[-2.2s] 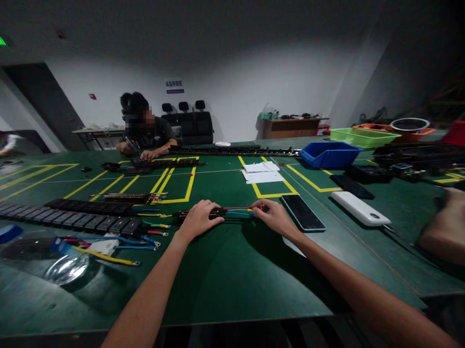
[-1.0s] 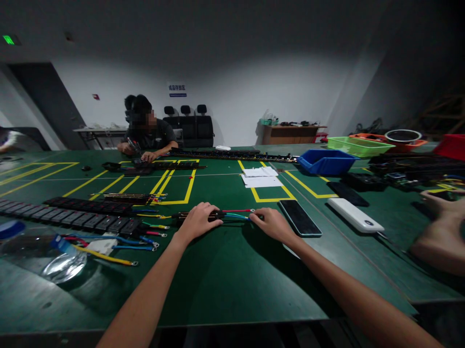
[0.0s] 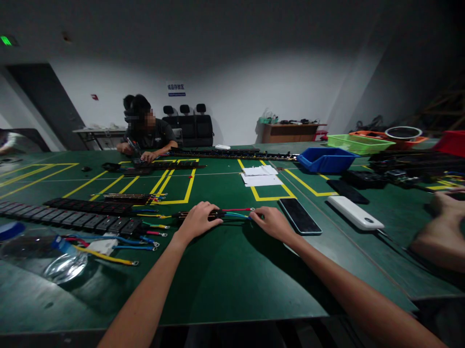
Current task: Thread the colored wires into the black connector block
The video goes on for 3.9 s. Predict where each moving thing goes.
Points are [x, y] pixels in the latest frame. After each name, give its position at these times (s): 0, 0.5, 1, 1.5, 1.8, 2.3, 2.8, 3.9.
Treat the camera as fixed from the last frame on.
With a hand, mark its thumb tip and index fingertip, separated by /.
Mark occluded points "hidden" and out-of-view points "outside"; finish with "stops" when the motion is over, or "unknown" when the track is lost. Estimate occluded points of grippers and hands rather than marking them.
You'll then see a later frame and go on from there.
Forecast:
right hand: [251, 213]/[253, 222] [250, 215]/[253, 224] [251, 215]/[253, 223] [251, 213]/[251, 217] [251, 212]/[249, 215] [253, 211]/[247, 203] [249, 214]/[247, 216] [249, 212]/[248, 214]

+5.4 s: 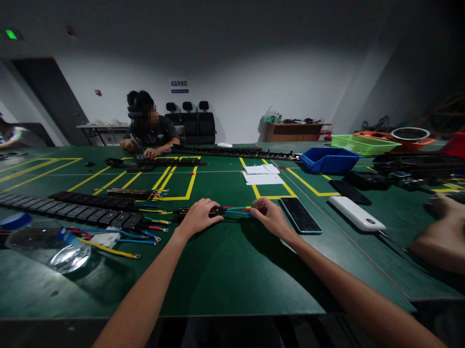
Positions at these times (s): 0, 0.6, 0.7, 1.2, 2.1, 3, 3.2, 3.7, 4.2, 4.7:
right hand: [251, 209]/[253, 207] [252, 207]/[249, 205] [253, 206]/[250, 204] [255, 210]/[250, 211] [253, 208]/[248, 196] [251, 209]/[252, 214] [251, 208]/[251, 208] [252, 208]/[250, 205] [253, 211]/[251, 205] [257, 205]/[250, 201]

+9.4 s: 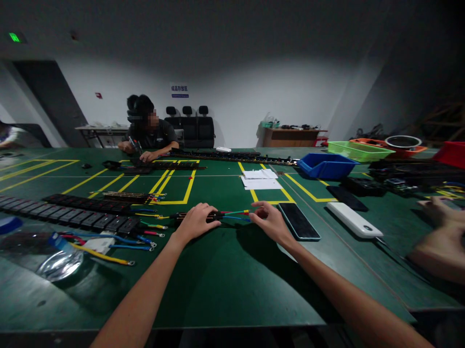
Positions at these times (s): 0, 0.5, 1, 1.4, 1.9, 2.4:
right hand: [250, 214]/[250, 207] [252, 213]/[249, 209] [253, 216]/[249, 212] [254, 211]/[249, 205] [249, 217]/[247, 215] [248, 216]/[249, 221]

